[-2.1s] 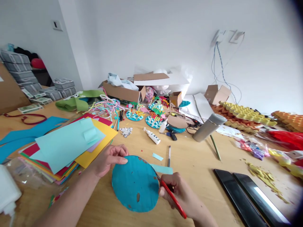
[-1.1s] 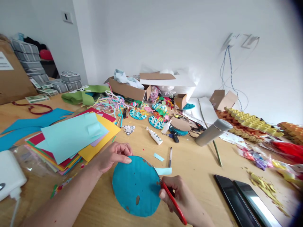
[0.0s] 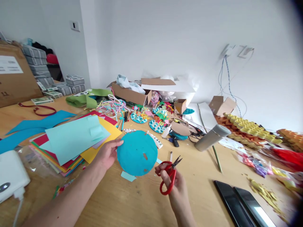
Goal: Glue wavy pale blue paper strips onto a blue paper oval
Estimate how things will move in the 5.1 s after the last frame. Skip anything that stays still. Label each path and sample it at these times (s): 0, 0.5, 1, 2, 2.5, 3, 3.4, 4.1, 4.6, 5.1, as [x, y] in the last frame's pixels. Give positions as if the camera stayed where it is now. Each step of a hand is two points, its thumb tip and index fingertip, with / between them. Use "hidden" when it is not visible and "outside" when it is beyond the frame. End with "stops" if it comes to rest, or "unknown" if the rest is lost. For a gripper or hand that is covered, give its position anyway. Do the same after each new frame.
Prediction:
blue paper oval with wavy pale blue strips: [137, 153] [140, 154] [153, 155] [147, 160] [135, 152] [137, 154] [138, 155] [140, 157] [141, 159] [141, 159]
red-handled scissors: [169, 173] [168, 174] [173, 192] [156, 193] [174, 180] [162, 182] [160, 184] [165, 183] stops
left hand: [125, 141]/[125, 140] [128, 143]/[128, 140] [133, 145]/[131, 140] [148, 178]/[155, 176] [124, 139]/[123, 136] unknown
right hand: [161, 170]/[160, 170] [158, 169]/[161, 171] [168, 180]/[166, 185] [161, 189]/[152, 186] [170, 169]/[165, 171] [156, 169]/[159, 181] [153, 171]/[159, 183] [157, 169]/[161, 182] [158, 169]/[163, 183] [156, 171]/[163, 185]

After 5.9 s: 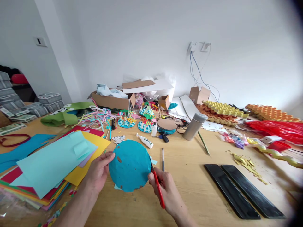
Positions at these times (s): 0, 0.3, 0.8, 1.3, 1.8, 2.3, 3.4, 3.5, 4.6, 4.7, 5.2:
blue paper oval with wavy pale blue strips: [130, 165] [131, 165] [129, 165] [128, 165] [130, 170] [130, 171] [125, 192] [126, 193] [125, 196] [125, 195] [118, 153]
red-handled scissors: [157, 184] [158, 185] [158, 184] [158, 184] [159, 187] [160, 188] [161, 201] [161, 202] [158, 203] [158, 200] [167, 176]
left hand: [117, 153]/[114, 154] [118, 154]/[115, 154] [115, 153]/[113, 154] [114, 153]/[114, 153] [117, 155]/[115, 154] [118, 156]/[115, 153] [117, 169]/[114, 170] [117, 170]/[115, 171] [118, 172]/[116, 173] [117, 170]/[115, 171] [104, 150]/[101, 150]
right hand: [146, 173]/[157, 185] [147, 173]/[156, 186] [145, 177]/[156, 187] [146, 174]/[155, 188] [145, 179]/[160, 185] [145, 181]/[162, 187] [146, 199]/[162, 200] [144, 201]/[162, 201] [142, 200]/[161, 203] [144, 193]/[162, 199] [158, 171]/[171, 182]

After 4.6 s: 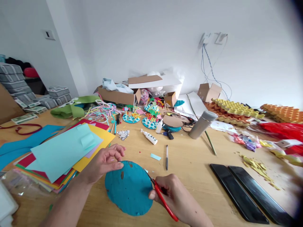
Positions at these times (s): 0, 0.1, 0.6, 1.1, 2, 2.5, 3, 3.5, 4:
blue paper oval with wavy pale blue strips: [129, 188] [129, 187] [123, 147] [134, 155] [142, 161] [138, 154] [141, 152] [134, 161] [135, 167]
red-handled scissors: [162, 197] [162, 195] [171, 172] [193, 184] [190, 180] stops
left hand: [123, 165]/[121, 165] [122, 163]/[120, 163] [109, 142]/[106, 142] [129, 159]/[132, 165] [136, 169]/[142, 173] [137, 169]/[143, 171] [117, 144]/[119, 142] [121, 144]/[124, 145] [125, 148]/[127, 148]
right hand: [145, 193]/[164, 198] [147, 187]/[166, 194] [162, 167]/[176, 179] [193, 180]/[195, 184] [154, 163]/[150, 166] [151, 164]/[150, 157] [153, 163]/[151, 156] [151, 168]/[146, 158] [155, 165]/[145, 167]

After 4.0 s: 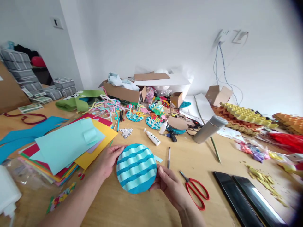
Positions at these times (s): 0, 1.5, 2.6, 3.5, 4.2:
blue paper oval with wavy pale blue strips: [136, 168] [136, 176] [141, 161] [141, 171] [140, 172]
left hand: [128, 147]/[129, 147] [128, 146]/[129, 157] [129, 148]/[128, 154] [130, 150]/[128, 157] [128, 149]/[125, 159]
right hand: [158, 169]/[147, 170] [154, 167]/[148, 173] [159, 162]/[153, 165] [161, 162]/[157, 169] [159, 164]/[155, 169]

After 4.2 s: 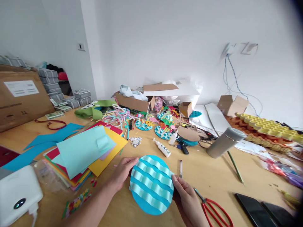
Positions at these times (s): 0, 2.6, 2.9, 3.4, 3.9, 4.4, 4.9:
blue paper oval with wavy pale blue strips: [151, 185] [152, 183] [152, 181] [152, 186] [154, 187] [154, 184] [151, 178]

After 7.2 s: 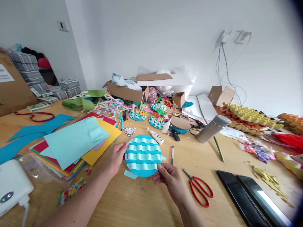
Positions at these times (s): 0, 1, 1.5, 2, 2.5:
blue paper oval with wavy pale blue strips: [143, 156] [152, 147] [152, 147] [182, 141] [194, 153]
left hand: [132, 142]/[132, 149] [141, 154]/[141, 161] [140, 153]/[138, 161] [136, 146]/[139, 151] [135, 147]/[136, 149]
right hand: [158, 164]/[154, 173] [164, 161]/[161, 167] [164, 161]/[160, 166] [188, 156]/[186, 159] [201, 159]/[203, 165]

